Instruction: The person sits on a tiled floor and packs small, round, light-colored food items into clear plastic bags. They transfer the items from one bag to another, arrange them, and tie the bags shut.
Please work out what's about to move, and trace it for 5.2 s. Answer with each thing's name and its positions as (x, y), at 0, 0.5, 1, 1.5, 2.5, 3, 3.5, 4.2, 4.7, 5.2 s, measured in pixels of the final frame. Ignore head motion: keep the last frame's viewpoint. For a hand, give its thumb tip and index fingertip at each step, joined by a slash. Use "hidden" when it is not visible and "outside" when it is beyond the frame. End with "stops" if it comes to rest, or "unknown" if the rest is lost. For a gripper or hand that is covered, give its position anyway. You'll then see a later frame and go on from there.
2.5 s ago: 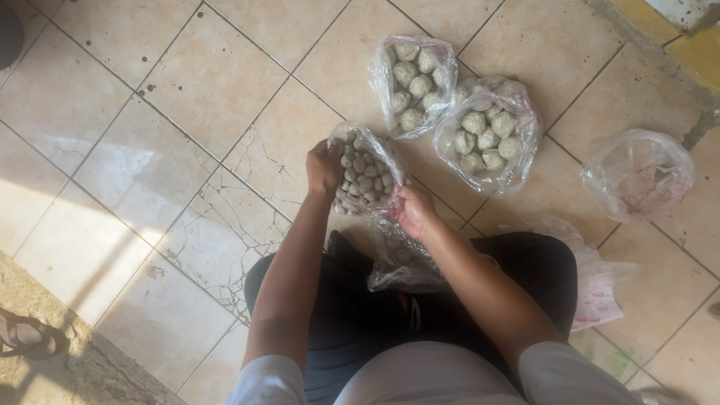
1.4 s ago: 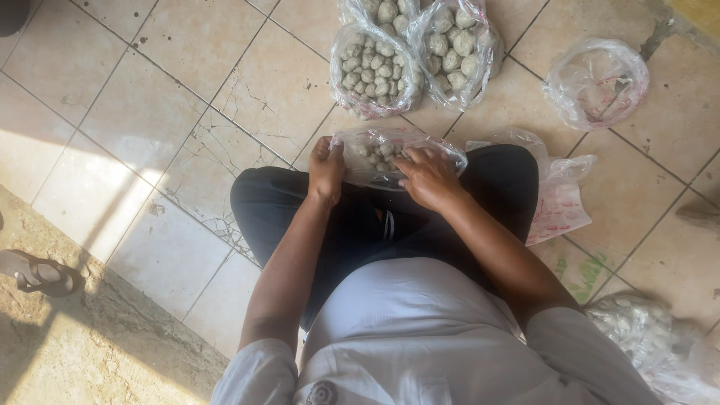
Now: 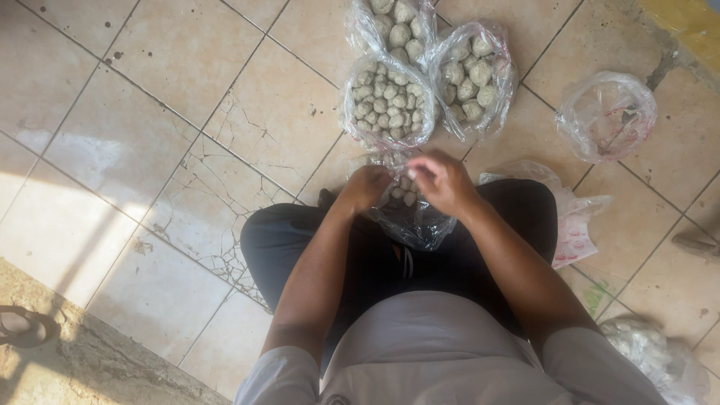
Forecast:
clear plastic bag partly filled with small meatballs: (409, 202) (411, 202) (412, 199) (408, 192) (412, 195) (412, 199) (412, 207) (419, 226) (413, 199) (416, 200)
small pale meatball: hidden hidden (403, 109) (431, 208) hidden hidden hidden hidden hidden hidden
left hand: (392, 174)/(388, 179) (386, 171)/(384, 175) (378, 162)/(383, 160) (377, 156)/(383, 162) (381, 161)/(387, 162) (375, 163)/(383, 166) (383, 180)/(384, 182) (405, 224)/(412, 220) (386, 162)/(395, 164) (390, 166)/(397, 167)
right hand: (413, 173)/(412, 166) (401, 118)/(401, 98) (400, 120)/(401, 110) (445, 206)/(429, 195) (392, 124)/(392, 113) (396, 121)/(396, 114) (391, 144)/(381, 142) (373, 169)/(370, 165) (412, 189)/(406, 192) (391, 102)/(378, 89)

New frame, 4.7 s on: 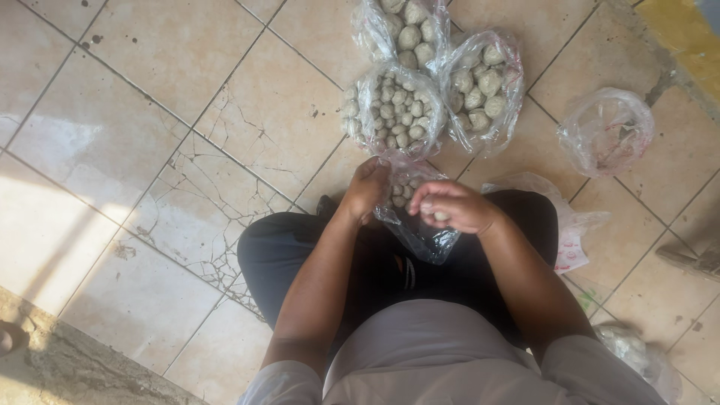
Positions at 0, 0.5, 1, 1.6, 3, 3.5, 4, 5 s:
left hand: (391, 170)/(400, 171) (397, 175)/(402, 174) (380, 163)/(390, 160) (387, 169)/(394, 170) (394, 170)/(402, 174) (403, 185)/(406, 187) (393, 172)/(400, 173) (398, 176)/(403, 175)
right hand: (420, 200)/(413, 202) (398, 107)/(386, 93) (395, 127)/(391, 116) (390, 124)/(383, 113) (409, 182)/(410, 183) (387, 133)/(377, 123) (404, 122)/(402, 125) (417, 135)/(415, 130)

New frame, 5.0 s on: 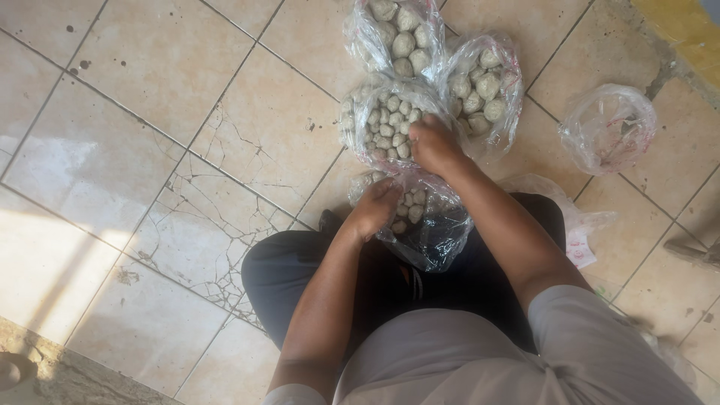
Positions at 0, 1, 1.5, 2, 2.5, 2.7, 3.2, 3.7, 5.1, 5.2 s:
left hand: (399, 187)/(403, 185) (404, 196)/(399, 187) (399, 187)/(407, 185) (412, 213)/(409, 213) (409, 202)/(408, 206) (399, 186)/(404, 188) (411, 214)/(409, 218) (413, 211)/(406, 218) (405, 193)/(402, 199) (406, 192)/(407, 200)
right hand: (417, 144)/(414, 138) (401, 148)/(397, 148) (421, 215)/(416, 206) (388, 161)/(376, 151) (407, 129)/(413, 131) (434, 186)/(428, 187) (405, 152)/(403, 143) (390, 138)/(381, 125) (391, 123)/(383, 111) (390, 126)/(382, 113)

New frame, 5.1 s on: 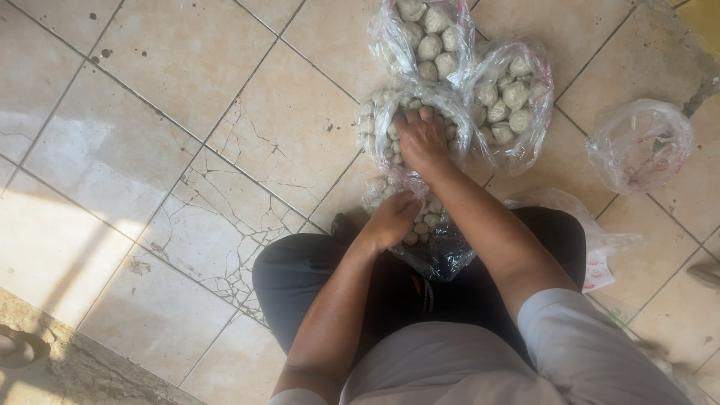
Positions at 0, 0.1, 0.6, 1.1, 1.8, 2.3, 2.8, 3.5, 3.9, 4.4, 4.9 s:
clear plastic bag full of small meatballs: (419, 126) (419, 126) (419, 126) (419, 126) (419, 126) (422, 135) (384, 139) (358, 131) stops
clear plastic bag partly filled with small meatballs: (433, 231) (434, 229) (436, 227) (428, 229) (437, 230) (436, 237) (436, 237) (414, 217) (440, 244) (455, 261) (434, 241)
small pale meatball: hidden hidden (452, 141) (471, 232) hidden hidden hidden hidden hidden hidden hidden
left hand: (418, 202)/(416, 208) (420, 201)/(420, 210) (415, 202)/(416, 203) (410, 200)/(412, 199) (409, 221)/(394, 206) (403, 166)/(385, 145) (318, 141)/(319, 152) (394, 226)/(364, 197) (388, 260)/(390, 261) (434, 275)/(422, 259) (420, 231)/(405, 215)
right hand: (406, 130)/(399, 117) (405, 133)/(398, 119) (440, 149)/(439, 139) (467, 218)/(455, 211) (523, 225)/(525, 212) (461, 169)/(474, 150) (443, 136)/(431, 131) (446, 227)/(466, 197) (505, 228)/(504, 221) (508, 241)/(500, 233) (472, 233)/(466, 225)

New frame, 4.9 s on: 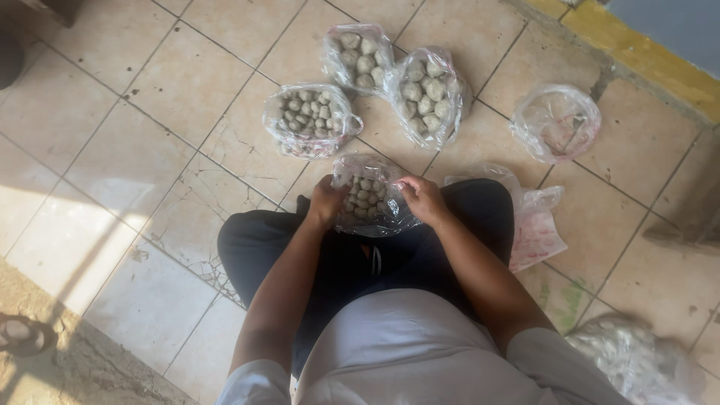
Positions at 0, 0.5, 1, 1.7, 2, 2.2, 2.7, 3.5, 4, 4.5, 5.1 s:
clear plastic bag partly filled with small meatballs: (369, 197) (373, 190) (373, 191) (275, 176) (260, 165) stops
clear plastic bag of large meatballs: (426, 96) (426, 96) (433, 94) (448, 134) (447, 127) (449, 121) (443, 112) (449, 128) (398, 131) (415, 153) (371, 146)
left hand: (351, 182)/(341, 173) (345, 165)/(350, 171) (337, 166)/(342, 172) (223, 148)/(223, 151) (297, 131)/(268, 109) (408, 139)/(393, 113) (395, 95)/(391, 98) (415, 161)/(422, 159) (402, 153)/(405, 152) (378, 160)/(383, 165) (377, 178)/(378, 182)
right hand: (401, 188)/(399, 185) (454, 116)/(460, 124) (493, 134)/(482, 137) (514, 166)/(498, 163) (488, 161)/(478, 155) (486, 153)/(477, 146) (494, 145)/(486, 144) (486, 95)/(489, 104) (442, 135)/(428, 122) (465, 108)/(479, 96) (374, 91)/(385, 66)

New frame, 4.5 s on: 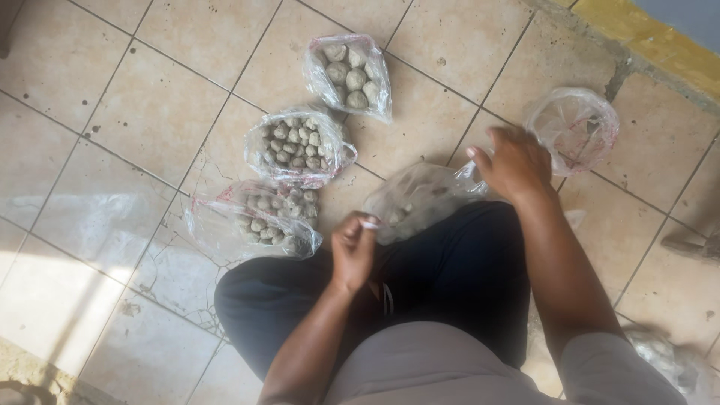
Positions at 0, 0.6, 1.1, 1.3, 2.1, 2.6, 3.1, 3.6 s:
clear plastic bag of large meatballs: (417, 199) (371, 196) (403, 195) (408, 193) (423, 214) (413, 206) (407, 205) (407, 205)
clear plastic bag of large meatballs: (349, 75) (331, 71) (410, 128) (416, 129) (418, 136) (418, 136) (407, 140) (420, 137)
left hand: (378, 220)/(384, 225) (378, 239)/(380, 242) (369, 221)/(374, 217) (366, 213)/(372, 196) (386, 233)/(387, 220) (345, 191)/(356, 194) (382, 128)/(366, 124) (366, 148)/(353, 141)
right hand: (471, 142)/(486, 126) (360, 110)/(369, 79) (451, 159)/(462, 140) (457, 159)/(472, 135) (467, 167)/(492, 144) (458, 148)/(487, 122) (457, 144)/(456, 139) (489, 144)/(493, 126)

